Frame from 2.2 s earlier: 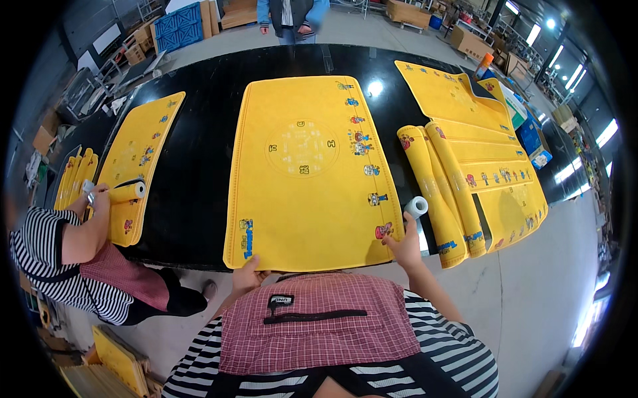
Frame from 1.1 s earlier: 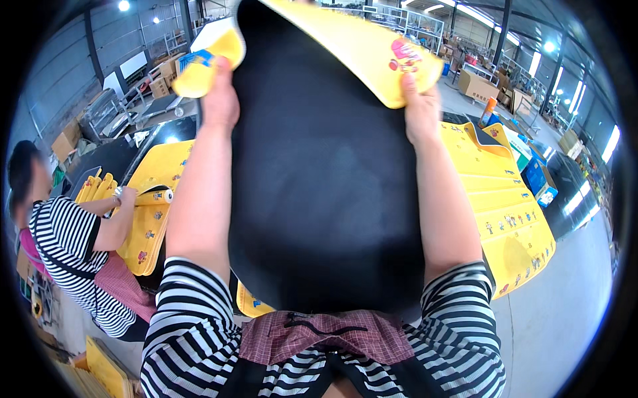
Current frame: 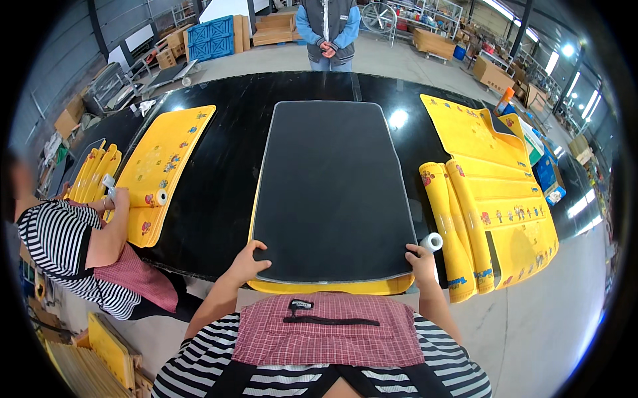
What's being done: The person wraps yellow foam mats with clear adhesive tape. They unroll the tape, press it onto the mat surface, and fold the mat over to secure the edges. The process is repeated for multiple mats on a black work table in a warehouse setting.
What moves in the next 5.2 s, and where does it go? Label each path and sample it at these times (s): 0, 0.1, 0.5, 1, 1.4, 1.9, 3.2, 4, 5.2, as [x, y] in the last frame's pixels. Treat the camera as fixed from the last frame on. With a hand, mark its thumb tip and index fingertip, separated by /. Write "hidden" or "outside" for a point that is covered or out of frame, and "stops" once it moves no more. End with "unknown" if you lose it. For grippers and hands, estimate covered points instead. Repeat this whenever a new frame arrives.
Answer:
left hand: [267, 262]/[261, 251] [263, 267]/[258, 257] [257, 272]/[241, 247] [268, 278]/[276, 275] [305, 253]/[303, 237] [308, 271]/[312, 257] [310, 276]/[316, 273] [312, 272]/[312, 270] [301, 266]/[306, 262]
right hand: [406, 255]/[407, 246] [406, 258]/[406, 248] [402, 268]/[402, 257] [403, 278]/[395, 261] [367, 242]/[367, 231] [353, 270]/[350, 256] [352, 282]/[345, 274] [345, 269]/[340, 268] [365, 268]/[358, 262]

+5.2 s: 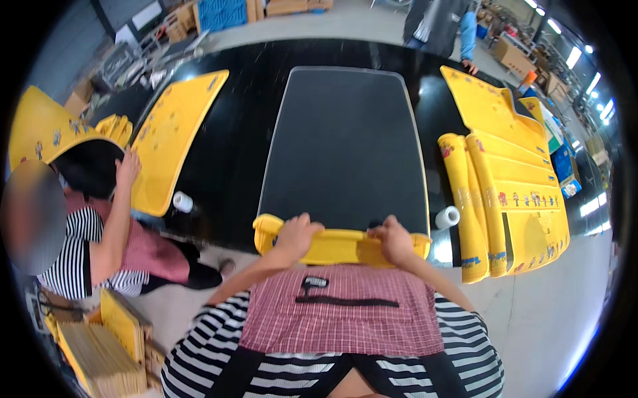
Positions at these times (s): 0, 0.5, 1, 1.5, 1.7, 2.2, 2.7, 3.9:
yellow foam mat with black backing: [344, 159] [338, 164] [338, 160] [343, 163] [344, 160] [343, 157] [341, 155] [345, 138]
left hand: [313, 232]/[319, 229] [312, 230]/[297, 230] [296, 231]/[293, 228] [295, 229]/[279, 229] [293, 228]/[285, 227] [282, 236]/[288, 225] [292, 232]/[297, 215] [316, 179]/[313, 169]
right hand: [379, 238]/[372, 231] [394, 241]/[389, 235] [399, 236]/[395, 232] [400, 238]/[406, 235] [401, 238]/[405, 233] [407, 242]/[404, 233] [400, 237]/[398, 220] [363, 188]/[385, 164]

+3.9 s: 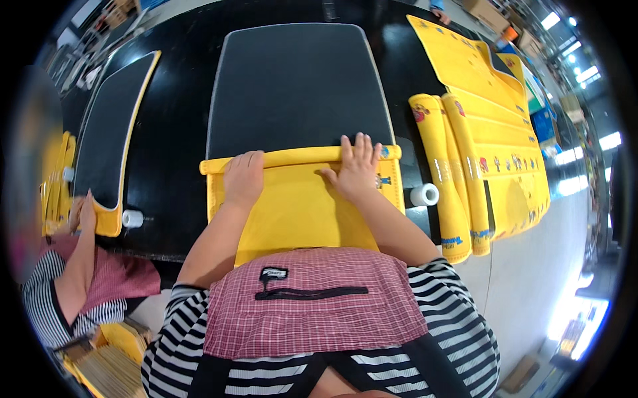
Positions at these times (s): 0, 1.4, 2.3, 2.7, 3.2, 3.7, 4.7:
yellow foam mat with black backing: [297, 109] [294, 171] [294, 129] [302, 114] [303, 196] [300, 205] [297, 204]
left hand: [268, 163]/[263, 151] [288, 227]/[280, 212] [312, 145]/[308, 124] [306, 141]/[303, 119] [310, 229]/[308, 202] [242, 214]/[226, 202] [232, 225]/[208, 215]
right hand: [325, 166]/[349, 135] [338, 223]/[334, 201] [324, 156]/[323, 124] [335, 135]/[333, 110] [351, 221]/[346, 192] [360, 227]/[360, 201] [406, 229]/[412, 210]

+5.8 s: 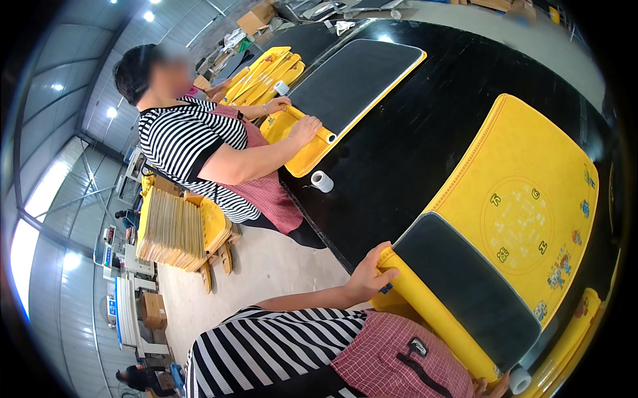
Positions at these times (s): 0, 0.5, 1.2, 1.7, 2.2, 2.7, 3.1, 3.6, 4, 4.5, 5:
yellow foam mat with black backing: [455, 301] [458, 301] [462, 304] [479, 302] [475, 296] [463, 316] [469, 316] [471, 319] [457, 295] [440, 286] [440, 286]
roll of clear tape: [518, 380] [518, 380] [518, 380] [518, 380] [518, 380] [518, 380] [518, 380] [515, 375] [520, 349] [485, 332] [483, 343]
left hand: [396, 270]/[389, 244] [394, 272]/[386, 243] [423, 322]/[444, 307] [461, 311]/[485, 280] [463, 304]/[481, 283] [449, 328]/[471, 305] [452, 324]/[469, 299] [452, 325]/[469, 300] [451, 313]/[467, 291] [477, 339]/[499, 324] [484, 341]/[491, 334]
right hand: [483, 380]/[506, 373] [479, 380]/[504, 372] [493, 369]/[515, 360] [478, 335]/[506, 321] [494, 330]/[510, 316] [472, 346]/[496, 331] [539, 362]/[550, 353] [515, 380]/[521, 380] [522, 341]/[531, 340] [489, 312]/[494, 311] [485, 315]/[492, 308]

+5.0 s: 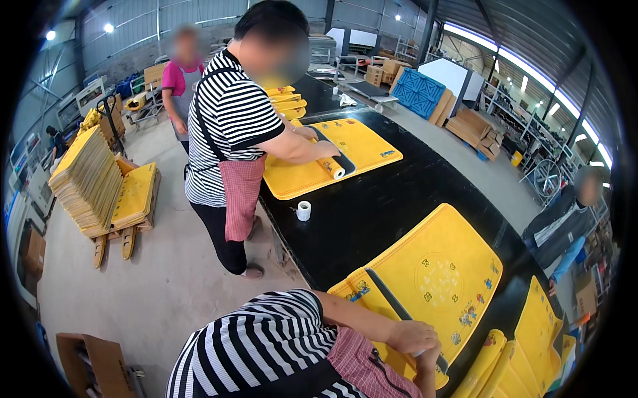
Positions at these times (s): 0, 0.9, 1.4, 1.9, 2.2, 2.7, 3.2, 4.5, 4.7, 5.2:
yellow foam mat with black backing: [384, 308] [389, 330] [392, 310] [392, 320] [403, 322] [419, 311] [433, 295] [443, 286] [442, 288] [451, 338]
roll of clear tape: [421, 352] [379, 355] [401, 352] [400, 352] [419, 323] [405, 332] [447, 286] [438, 295] [416, 319] [453, 344]
left hand: [422, 349]/[427, 345] [411, 317]/[411, 314] [412, 335]/[413, 335] [410, 334]/[416, 332] [406, 313]/[410, 307] [404, 310]/[416, 298] [418, 297]/[434, 282] [427, 286]/[440, 274] [429, 288]/[438, 274] [425, 352]/[447, 323]
right hand: [414, 339]/[419, 334] [387, 347]/[422, 326] [399, 347]/[432, 330] [400, 343]/[430, 326] [419, 323]/[435, 308] [405, 329]/[419, 314] [445, 291]/[445, 287] [439, 291]/[444, 283] [412, 317]/[415, 308] [458, 341]/[457, 333]

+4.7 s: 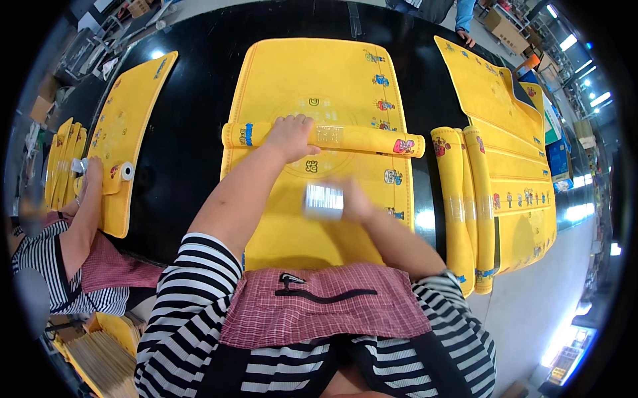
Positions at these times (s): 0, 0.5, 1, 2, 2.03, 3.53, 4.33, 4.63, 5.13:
yellow foam mat with black backing: [325, 137] [383, 196] [477, 202] [478, 210] stops
roll of clear tape: [324, 201] [395, 194] [466, 224] [438, 245] stops
left hand: [311, 147]/[307, 124] [366, 233]/[362, 181] [246, 249]/[237, 231] [246, 248]/[248, 239] [247, 248]/[249, 239] [254, 247]/[256, 238] [253, 248]/[254, 238] [253, 249]/[254, 239] [257, 246]/[256, 235]
right hand: [320, 201]/[313, 189] [396, 185]/[388, 171] [467, 220]/[469, 207] [400, 245]/[415, 240] [398, 246]/[414, 241] [397, 240]/[408, 239] [398, 238]/[408, 242] stops

